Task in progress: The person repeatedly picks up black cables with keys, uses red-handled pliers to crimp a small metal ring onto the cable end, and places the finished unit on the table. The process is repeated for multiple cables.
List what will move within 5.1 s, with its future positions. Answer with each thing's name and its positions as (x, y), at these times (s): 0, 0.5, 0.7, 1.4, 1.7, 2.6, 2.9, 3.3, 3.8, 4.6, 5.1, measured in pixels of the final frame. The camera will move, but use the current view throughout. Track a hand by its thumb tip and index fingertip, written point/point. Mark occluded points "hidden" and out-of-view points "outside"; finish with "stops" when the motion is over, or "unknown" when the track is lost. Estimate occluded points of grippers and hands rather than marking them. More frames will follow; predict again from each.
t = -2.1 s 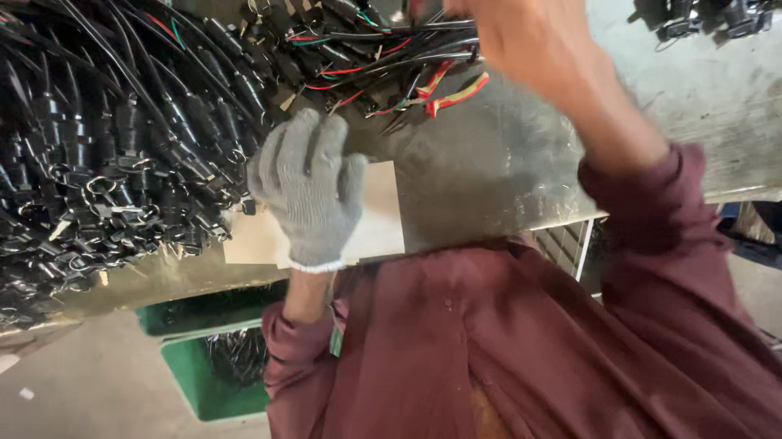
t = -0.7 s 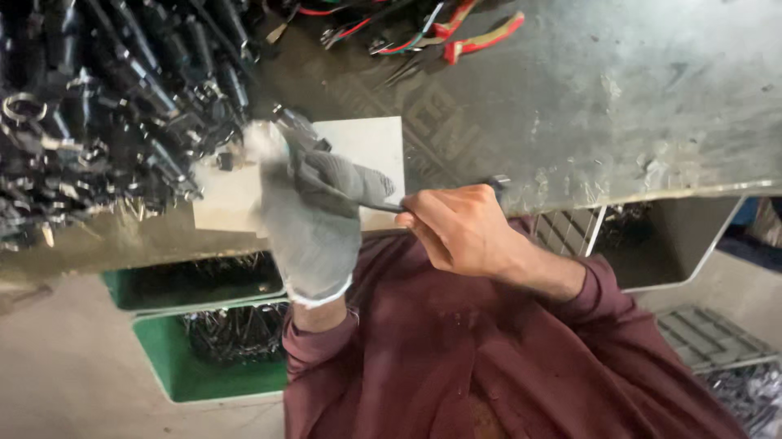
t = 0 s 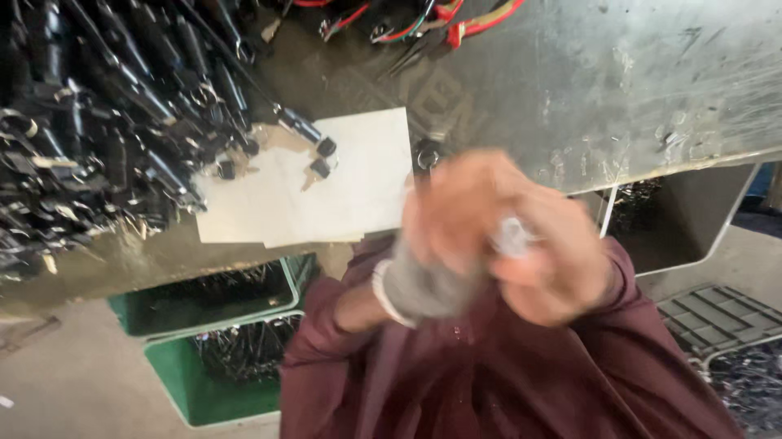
red-handled needle-nose pliers: (447, 29) (447, 29) (447, 29) (447, 29) (447, 29) (447, 29) (447, 29) (447, 29) (461, 61) (447, 157) (440, 162)
black cable with key switch: (483, 244) (490, 157) (386, 128) (383, 205) (399, 188) (394, 145) (378, 199) (391, 117) (397, 118) (438, 153) (416, 153)
left hand: (453, 245)/(469, 237) (450, 182)/(464, 175) (406, 168)/(407, 155) (430, 196)/(403, 174) (451, 183)/(425, 157) (426, 175)/(431, 135) (445, 202)/(447, 185) (418, 162)/(394, 120) (399, 168)/(397, 153) (428, 210)/(398, 150) (430, 196)/(368, 145)
right hand: (519, 249)/(475, 218) (690, 51)/(659, 19) (445, 162)/(415, 114) (456, 168)/(440, 144) (453, 175)/(445, 145) (437, 169)/(419, 160) (446, 215)/(447, 222) (418, 164)/(424, 111) (452, 89)/(480, 48) (426, 166)/(446, 132) (430, 176)/(443, 140)

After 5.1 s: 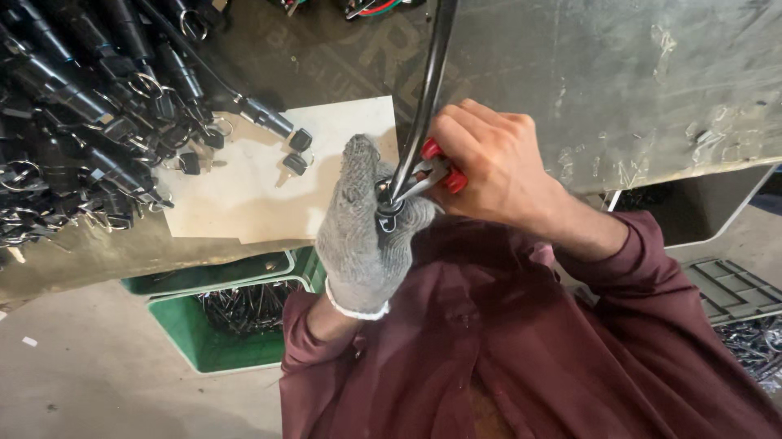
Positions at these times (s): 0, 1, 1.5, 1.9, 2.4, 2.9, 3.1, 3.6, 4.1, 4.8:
red-handled needle-nose pliers: (437, 168) (460, 189) (433, 167) (438, 101) stops
black cable with key switch: (409, 159) (469, 207) (423, 145) hidden hidden hidden hidden hidden hidden hidden
black cable with key switch: hidden hidden hidden hidden (537, 41) (408, 264) (511, 161) (552, 229) (380, 108) (380, 182)
left hand: (424, 207)/(354, 149) (442, 271)/(444, 182) (385, 192)/(349, 128) (125, 130)/outside (415, 229)/(413, 185) (401, 170)/(383, 132) (365, 201)/(343, 160) (558, 255)/(538, 201) (397, 176)/(420, 161) (433, 190)/(414, 158)
right hand: (427, 178)/(442, 142) (418, 186)/(438, 162) (429, 163)/(441, 131) unknown

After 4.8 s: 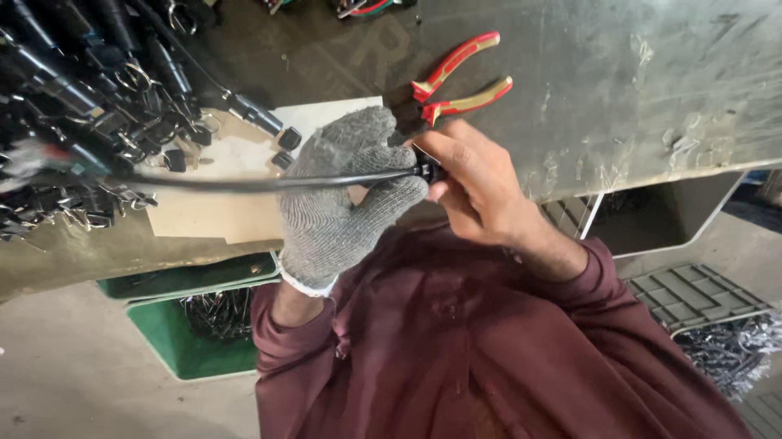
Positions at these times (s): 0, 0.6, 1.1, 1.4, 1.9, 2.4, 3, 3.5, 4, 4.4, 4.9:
red-handled needle-nose pliers: (430, 101) (430, 101) (430, 101) (430, 101) (450, 98) (439, 182) (428, 179) (428, 193) (414, 175) (420, 125) (436, 98)
black cable with key switch: (367, 178) (366, 164) (343, 193) (357, 125) (378, 114) (420, 168) (403, 167) (414, 161) (449, 195) (304, 234) hidden
left hand: (419, 187)/(401, 154) (419, 191)/(420, 155) (422, 216)/(421, 199) (380, 174)/(378, 126) (365, 178)/(379, 158) (380, 220)/(359, 151) (412, 210)/(348, 165) (398, 199)/(354, 163) (423, 272)/(420, 188) (339, 188)/(252, 114) (317, 103)/(203, 12)
right hand: (430, 175)/(422, 139) (423, 182)/(398, 170) (415, 224)/(412, 229) (400, 177)/(399, 130) (440, 142)/(456, 80) (393, 182)/(423, 151) (421, 189)/(435, 157) (416, 206)/(428, 163) (404, 198)/(429, 172) (408, 151)/(430, 91) (398, 8)/outside

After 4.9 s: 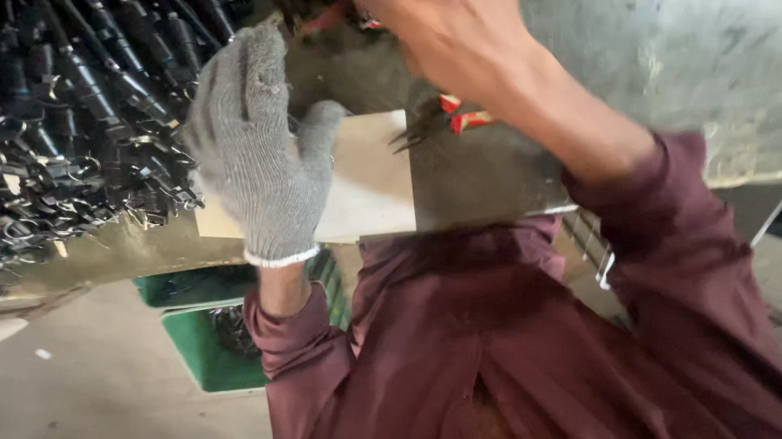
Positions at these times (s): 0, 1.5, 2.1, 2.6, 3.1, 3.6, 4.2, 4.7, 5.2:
black cable with key switch: hidden (443, 179) (535, 220) (388, 163) (380, 184) (382, 188) (382, 177) (384, 194) (391, 120)
left hand: (348, 116)/(261, 41) (427, 205)/(432, 180) (506, 255)/(502, 217) (403, 172)/(403, 142) (396, 191)/(399, 173) (432, 189)/(406, 165) (423, 183)/(411, 158) (433, 233)/(439, 199) (404, 172)/(402, 132)
right hand: (421, 36)/(384, 23) (457, 219)/(453, 172) outside/(699, 211) (431, 179)/(458, 120) (445, 193)/(431, 160) (437, 193)/(430, 152) (431, 181)/(426, 184) (426, 226)/(444, 236) (425, 188)/(428, 134)

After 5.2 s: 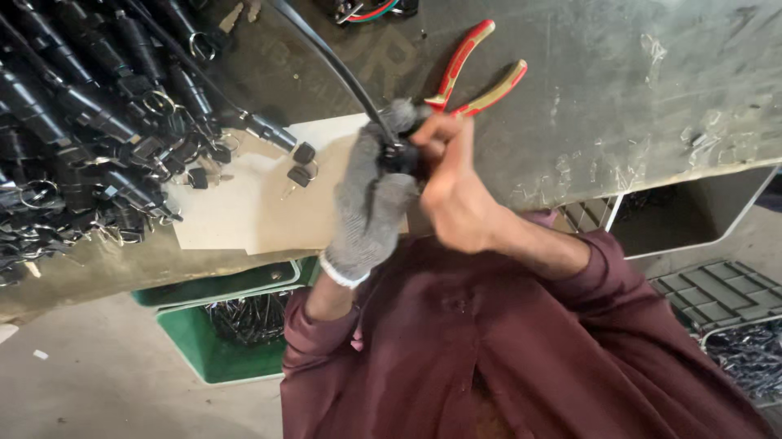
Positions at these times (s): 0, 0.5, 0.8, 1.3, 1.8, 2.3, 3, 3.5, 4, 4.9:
red-handled needle-nose pliers: (452, 102) (472, 104) (455, 173) (438, 182) (438, 181) (435, 186) (434, 181) (450, 127) stops
black cable with key switch: (376, 119) (383, 141) (424, 182) (422, 178) (410, 178) (418, 162) (406, 200) hidden hidden hidden
black cable with key switch: hidden hidden hidden hidden hidden hidden hidden hidden outside (379, 214)
left hand: (393, 175)/(388, 130) (375, 206)/(392, 179) (390, 231)/(407, 212) (370, 192)/(385, 159) (420, 213)/(364, 170) (392, 193)/(369, 163) (420, 216)/(388, 151) (154, 189)/(32, 167) (356, 166)/(253, 111) (302, 188)/(339, 165)
right hand: (415, 192)/(416, 131) (457, 143)/(481, 89) (429, 175)/(436, 152) (405, 183)/(445, 156) (428, 185)/(446, 159) (432, 196)/(441, 168) (424, 192)/(430, 155) unknown

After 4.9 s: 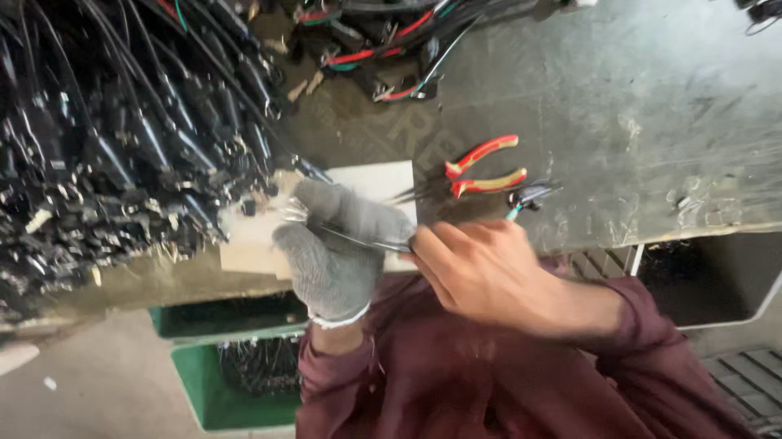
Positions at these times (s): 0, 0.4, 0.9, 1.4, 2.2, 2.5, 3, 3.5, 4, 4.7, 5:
red-handled needle-nose pliers: (458, 179) (458, 179) (458, 179) (458, 179) (458, 179) (458, 179) (458, 179) (458, 179) (512, 183) (444, 209) (454, 219)
black cable with key switch: (397, 248) (484, 273) (475, 224) (405, 213) (394, 204) (391, 217) (378, 214) (349, 177) (422, 201) (409, 211) (426, 209)
left hand: (336, 219)/(368, 203) (506, 289)/(502, 258) (447, 232)/(448, 220) (405, 218)/(399, 200) (433, 227)/(425, 196) (440, 242)/(446, 200) (428, 245)/(434, 238) (378, 210)/(381, 187) (405, 233)/(424, 212) (427, 253)/(388, 192) (432, 243)/(387, 204)
right hand: (414, 257)/(432, 246) (528, 281)/(506, 257) (675, 156)/(647, 93) (447, 221)/(443, 184) (440, 220)/(424, 201) (437, 232)/(423, 233) (430, 258)/(414, 257) (421, 263)/(430, 178) (471, 209)/(466, 202) (445, 224)/(449, 191) (445, 222)/(466, 204)

